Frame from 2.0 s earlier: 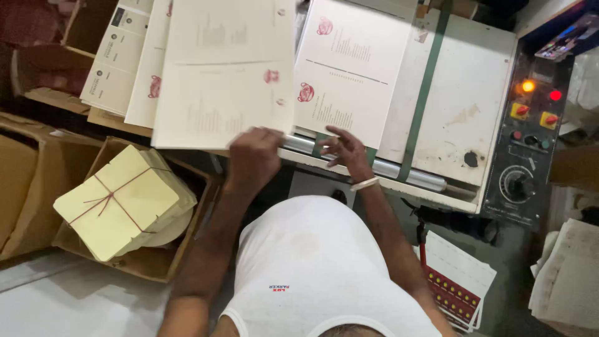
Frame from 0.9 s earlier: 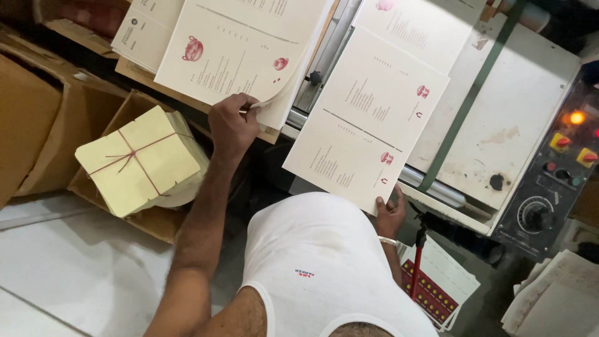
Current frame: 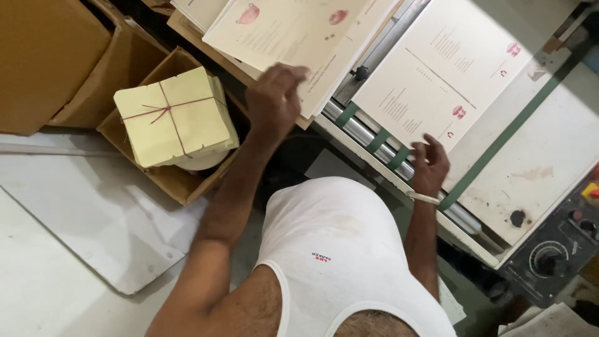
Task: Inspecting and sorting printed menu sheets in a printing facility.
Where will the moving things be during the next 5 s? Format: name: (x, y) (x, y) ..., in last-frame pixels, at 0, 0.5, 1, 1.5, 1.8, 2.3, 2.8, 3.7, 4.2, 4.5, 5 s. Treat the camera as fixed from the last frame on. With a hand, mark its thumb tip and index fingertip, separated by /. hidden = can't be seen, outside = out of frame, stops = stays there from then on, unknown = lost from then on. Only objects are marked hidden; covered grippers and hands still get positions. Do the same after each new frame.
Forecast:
menu sheet with red cat and teapot pictures: (295, 23) (329, 148) (435, 112) (431, 99) (405, 141) (405, 141) (405, 141) hidden hidden hidden hidden
menu sheets with maroon stripe: hidden (270, 21) (306, 14) (301, 9) (293, 24) (353, 92) (421, 128) (424, 112) (409, 120) stops
menu sheets with red bowl logos and long lists: hidden hidden hidden hidden hidden (295, 23) (295, 23) (295, 23) (295, 23) (295, 23) (306, 11)
left hand: (299, 72)/(305, 72) (312, 139)/(313, 117) (296, 97)/(296, 96) (288, 96)/(286, 91) (278, 92)/(279, 90) (344, 185)/(356, 163) outside/(356, 332) (328, 149)/(328, 137) (303, 124)/(300, 110) (305, 123)/(301, 112) (290, 93)/(285, 87)
right hand: (417, 145)/(424, 136) (414, 170)/(438, 152) (405, 193)/(425, 182) (417, 176)/(437, 173) (427, 168)/(446, 161) (402, 156)/(415, 143) (410, 198)/(426, 193) (425, 180)/(444, 173) (411, 187)/(432, 177) (411, 189)/(431, 179) (406, 191)/(428, 180)

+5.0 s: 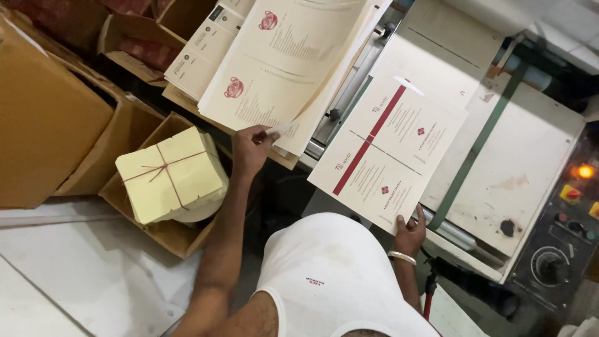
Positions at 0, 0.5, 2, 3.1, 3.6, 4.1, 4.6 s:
menu sheets with maroon stripe: (388, 153) (388, 138) (438, 75) hidden hidden hidden hidden
menu sheets with red bowl logos and long lists: (285, 67) (279, 75) (401, 166) (395, 144) (385, 153) (376, 150) (382, 137)
left hand: (279, 135)/(273, 130) (275, 138)/(271, 134) (387, 267)/(385, 245) (296, 152)/(295, 139) (292, 143)/(295, 138) (290, 154)/(291, 146) (273, 136)/(277, 134)
right hand: (398, 217)/(418, 205) (406, 208)/(419, 200) (398, 231)/(409, 225) (403, 206)/(425, 196) (398, 220)/(417, 208) (391, 216)/(411, 203) (407, 197)/(423, 188)

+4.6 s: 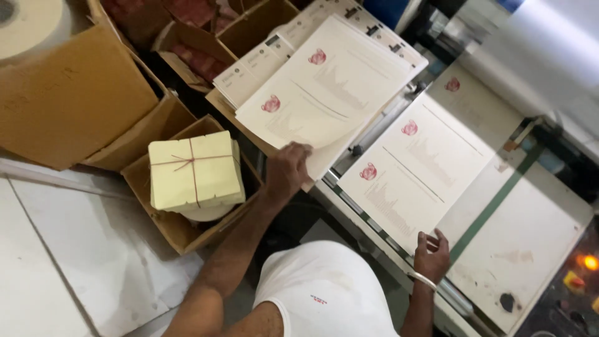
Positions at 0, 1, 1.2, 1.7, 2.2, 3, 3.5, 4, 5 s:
menu sheets with red bowl logos and long lists: (416, 173) (487, 113) (487, 113) (487, 113) hidden hidden hidden hidden hidden
menu sheet with red bowl logos: (323, 98) (409, 192) (403, 195) (411, 170) (474, 114) (474, 114) (474, 114) hidden hidden
menu sheet with red bowl logos: hidden (325, 97) (326, 92) (326, 95) (352, 143) (407, 194) (399, 190) (422, 159) (422, 159)
menu sheets with red cat and teapot pictures: hidden hidden hidden hidden hidden (342, 94) (336, 95) (337, 105) (405, 209)
left hand: (304, 152)/(308, 150) (318, 157)/(319, 156) (315, 151)/(314, 149) (310, 148)/(310, 144) (366, 232)/(365, 227) (320, 150)/(319, 148) (317, 148)/(314, 144) (349, 178)/(355, 176) (324, 172)/(322, 153)
right hand: (419, 235)/(437, 230) (405, 256)/(424, 249) (400, 260)/(419, 252) (414, 245)/(427, 240) (372, 209)/(374, 199) (408, 260)/(427, 252) (402, 252)/(423, 246) (390, 204)/(388, 195) (397, 272)/(411, 269)

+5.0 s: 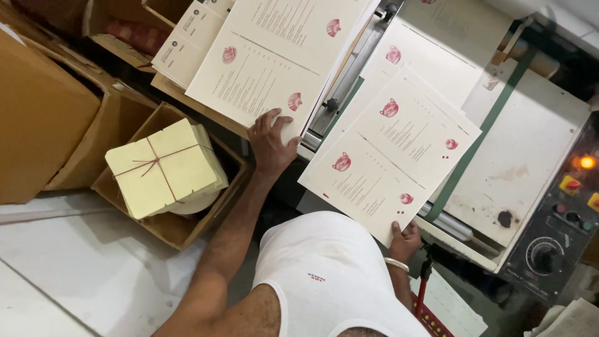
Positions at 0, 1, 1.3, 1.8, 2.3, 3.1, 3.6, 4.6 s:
menu sheets with red cat and teapot pictures: (391, 159) (407, 125) (400, 134) (387, 147) (379, 148) (426, 110) (426, 110) hidden
menu sheets with red fan pictures: (276, 56) (276, 56) (276, 56) (276, 56) (270, 61) (320, 100) (409, 146) (409, 131)
left hand: (298, 140)/(290, 121) (286, 140)/(291, 125) (292, 144)/(293, 122) (289, 139)/(295, 122) (283, 122)/(286, 119) (343, 180)/(351, 170) (315, 318)/(385, 280) (297, 142)/(299, 120)
right hand: (394, 222)/(407, 216) (412, 190)/(435, 178) (404, 195)/(424, 183) (397, 207)/(416, 196) (391, 209)/(408, 197) (353, 165)/(354, 157) (406, 210)/(418, 205) (412, 196)/(427, 188)

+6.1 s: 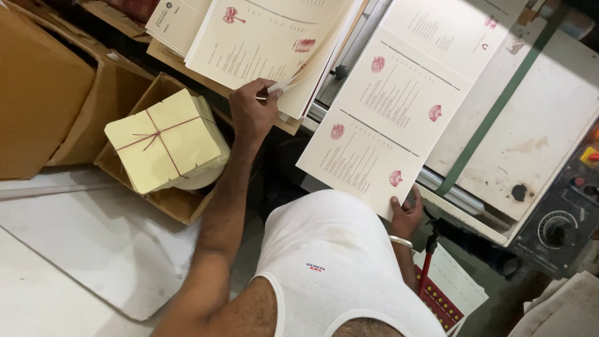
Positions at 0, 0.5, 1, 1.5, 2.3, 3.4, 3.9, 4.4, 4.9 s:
menu sheets with red fan pictures: (384, 126) (407, 94) outside outside outside hidden hidden hidden hidden
menu sheets with red lantern pictures: (271, 33) (272, 18) (290, 80) (425, 114) (406, 122) (411, 125) (415, 133) (406, 116) (419, 96)
left hand: (279, 89)/(276, 83) (272, 87)/(271, 81) (343, 176)/(340, 167) (339, 170)/(341, 163) (342, 167)/(345, 162) (344, 177)/(346, 172) (344, 169)/(349, 164) (339, 165)/(342, 161) (291, 118)/(296, 105)
right hand: (392, 199)/(414, 185) (419, 171)/(442, 161) (352, 141)/(354, 133) (418, 193)/(431, 185) (408, 190)/(418, 183) (419, 189)/(429, 184) (411, 199)/(421, 191) (413, 183)/(422, 176) (428, 169)/(448, 157)

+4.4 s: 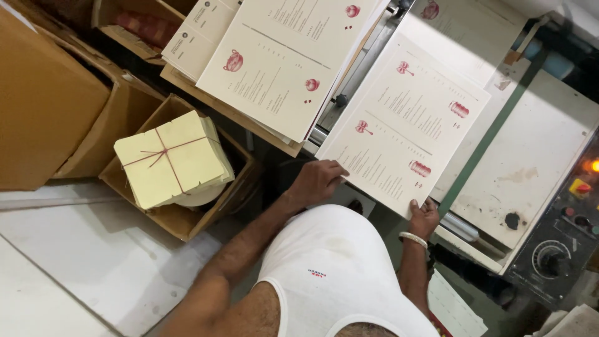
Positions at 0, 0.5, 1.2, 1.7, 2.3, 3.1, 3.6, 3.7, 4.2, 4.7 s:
menu sheets with red lantern pictures: (407, 131) (416, 115) (406, 127) (396, 133) (443, 58) (443, 58) (443, 58) (443, 58) hidden hidden
menu sheets with red cat and teapot pictures: (288, 47) (288, 47) (288, 47) (288, 62) (262, 77) (408, 133) (401, 148) (403, 144) (417, 119) (411, 127)
left hand: (342, 180)/(344, 176) (295, 135)/(301, 122) (300, 127)/(305, 117) (292, 134)/(293, 131) (282, 118)/(280, 112) (347, 186)/(347, 178) (347, 187)/(345, 183) (346, 185)/(344, 182) (298, 137)/(303, 113) (302, 134)/(302, 121)
right hand: (413, 200)/(422, 194) (427, 187)/(446, 176) (410, 200)/(428, 189) (400, 208)/(418, 195) (407, 174)/(423, 165) (411, 207)/(424, 201) (401, 220)/(414, 214) (403, 215)/(415, 209) (426, 187)/(449, 178) (414, 198)/(434, 186)

